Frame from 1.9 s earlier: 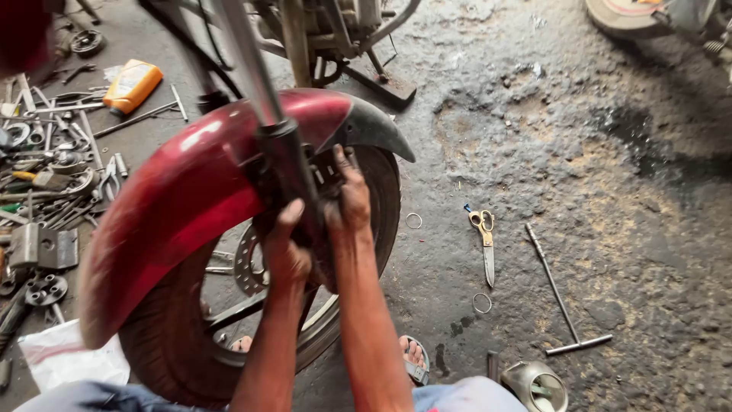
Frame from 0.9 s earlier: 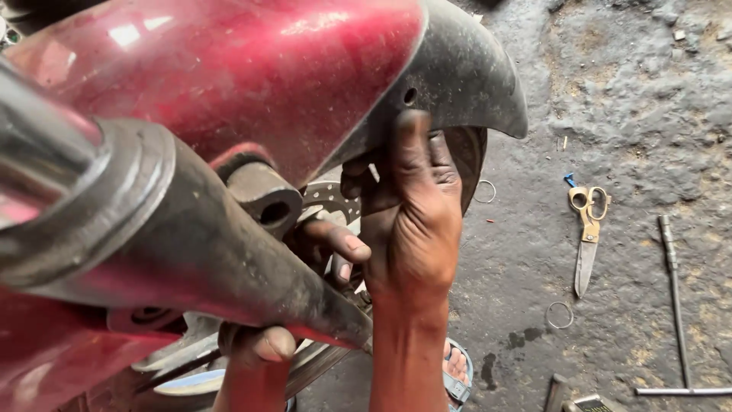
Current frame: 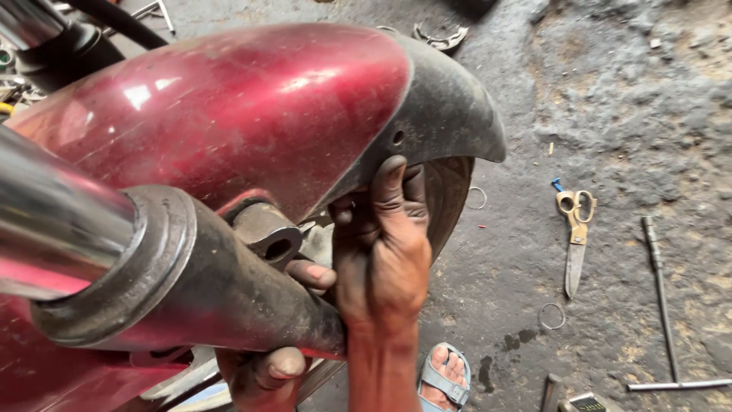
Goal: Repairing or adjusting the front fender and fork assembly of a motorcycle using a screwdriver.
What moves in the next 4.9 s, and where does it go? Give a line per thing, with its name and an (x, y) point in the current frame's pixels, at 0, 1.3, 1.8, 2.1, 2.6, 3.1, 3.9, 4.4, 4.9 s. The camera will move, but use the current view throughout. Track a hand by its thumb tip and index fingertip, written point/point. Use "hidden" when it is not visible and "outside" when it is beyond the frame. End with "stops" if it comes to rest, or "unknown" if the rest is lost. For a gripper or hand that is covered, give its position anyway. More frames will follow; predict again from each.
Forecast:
red motorcycle front fender and fork assembly: (223, 160) (167, 150) (163, 143) (172, 124) (164, 126) (76, 167) (47, 252) (23, 260) outside
right hand: (402, 164)/(384, 135) (398, 179)/(367, 171) (410, 163)/(381, 156) (405, 163)/(387, 154) (405, 149)/(378, 149) (397, 130)/(375, 122) (117, 204)/(121, 208) unknown

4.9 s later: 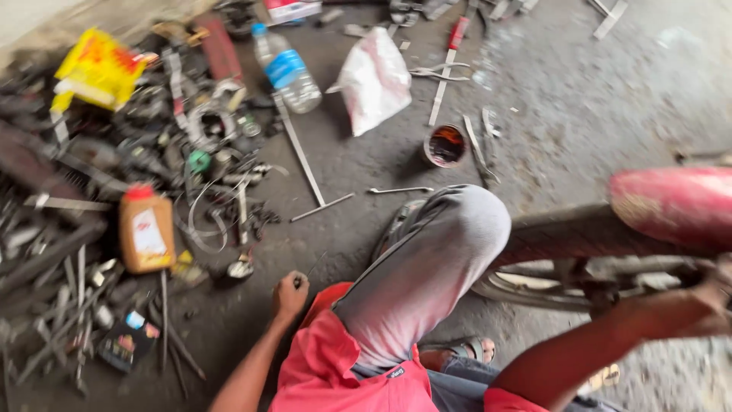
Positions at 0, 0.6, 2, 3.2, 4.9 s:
red motorcycle front fender and fork assembly: (681, 208) outside outside hidden hidden
left hand: (305, 278)/(304, 278) (315, 270)/(316, 269) (317, 262)/(319, 262) (361, 136)/(343, 119) unknown
right hand: (730, 267)/outside (687, 263)/(699, 273) (686, 255)/(685, 263) outside outside

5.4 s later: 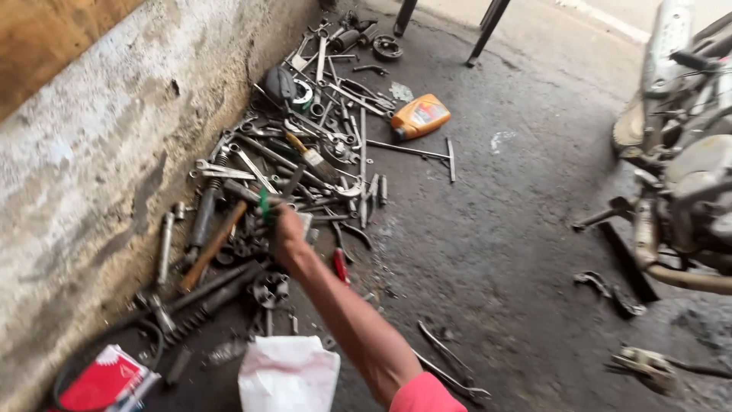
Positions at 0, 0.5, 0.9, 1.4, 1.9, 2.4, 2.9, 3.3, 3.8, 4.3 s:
green-handled screwdriver: (265, 205) outside outside outside outside outside outside outside outside outside
right hand: (270, 203)/(265, 207) outside/(252, 396) outside outside outside outside outside outside outside outside

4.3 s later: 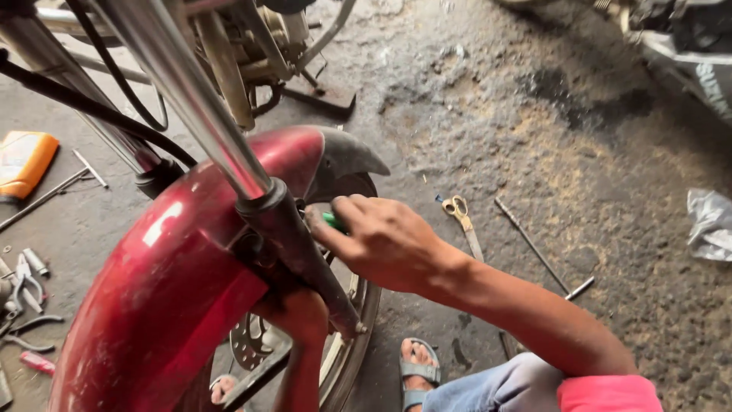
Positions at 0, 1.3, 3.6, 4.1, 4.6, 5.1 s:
green-handled screwdriver: (328, 219) (307, 232) (287, 223) (315, 208) (326, 216) (329, 229)
red motorcycle front fender and fork assembly: (189, 252) (190, 270) (181, 237) (185, 240) (199, 270) (177, 292)
left hand: (278, 263)/(252, 254) (288, 255)/(280, 240) (249, 268)/(241, 251) (263, 242)/(259, 229) (303, 257)/(282, 238) (286, 253)/(286, 240)
right hand: (340, 237)/(318, 216) (303, 242)/(291, 225) (289, 232)/(276, 211) (295, 219)/(289, 208) (319, 230)/(304, 211) (313, 241)/(306, 219)

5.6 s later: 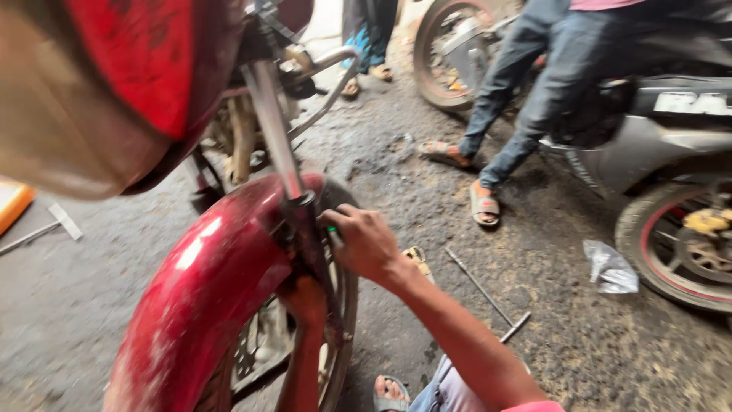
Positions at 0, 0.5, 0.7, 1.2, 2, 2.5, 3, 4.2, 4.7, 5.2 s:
left hand: (294, 260)/(293, 255) (280, 262)/(274, 253) (280, 263)/(276, 253) (277, 264)/(276, 257) (273, 263)/(277, 254) (276, 265)/(274, 256) (277, 264)/(272, 255) (278, 263)/(265, 255) (286, 273)/(270, 266) (299, 276)/(280, 265)
right hand: (330, 231)/(320, 218) (315, 234)/(310, 227) (318, 232)/(310, 225) (312, 235)/(307, 230) (308, 237)/(303, 232) (309, 235)/(307, 227) (309, 236)/(307, 227) (314, 239)/(310, 231) (333, 243)/(322, 222) (328, 236)/(322, 232)

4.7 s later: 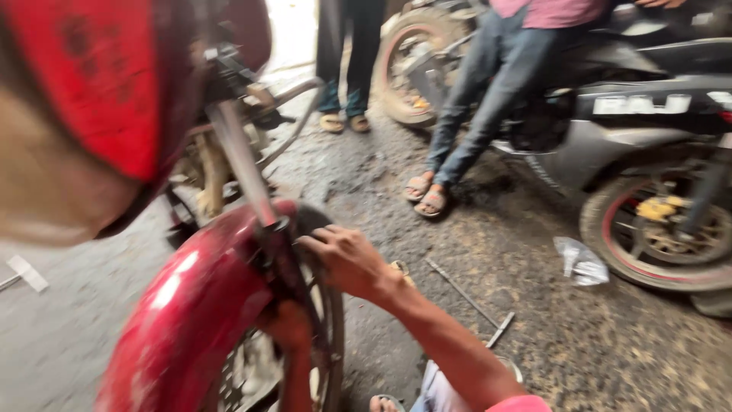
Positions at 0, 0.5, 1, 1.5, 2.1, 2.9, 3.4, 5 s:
green-handled screwdriver: (312, 252) (320, 246) (315, 248) (442, 180) (439, 183) (329, 245) (368, 214) hidden
red motorcycle front fender and fork assembly: (194, 298) (197, 323) (197, 306) (206, 296) (214, 289) (214, 274) (235, 275) (191, 320)
left hand: (273, 301)/(257, 296) (285, 301)/(265, 293) (289, 292)/(269, 286) (272, 282)/(260, 278) (270, 275)/(250, 274) (272, 276)/(255, 270) (274, 271)/(256, 263) (271, 311)/(249, 301)
right hand: (313, 264)/(299, 245) (308, 259)/(302, 255) (307, 259)/(301, 251) (444, 165)/(433, 165) (449, 162)/(433, 162) (326, 255)/(321, 247) (376, 209)/(361, 202) (315, 281)/(303, 267)

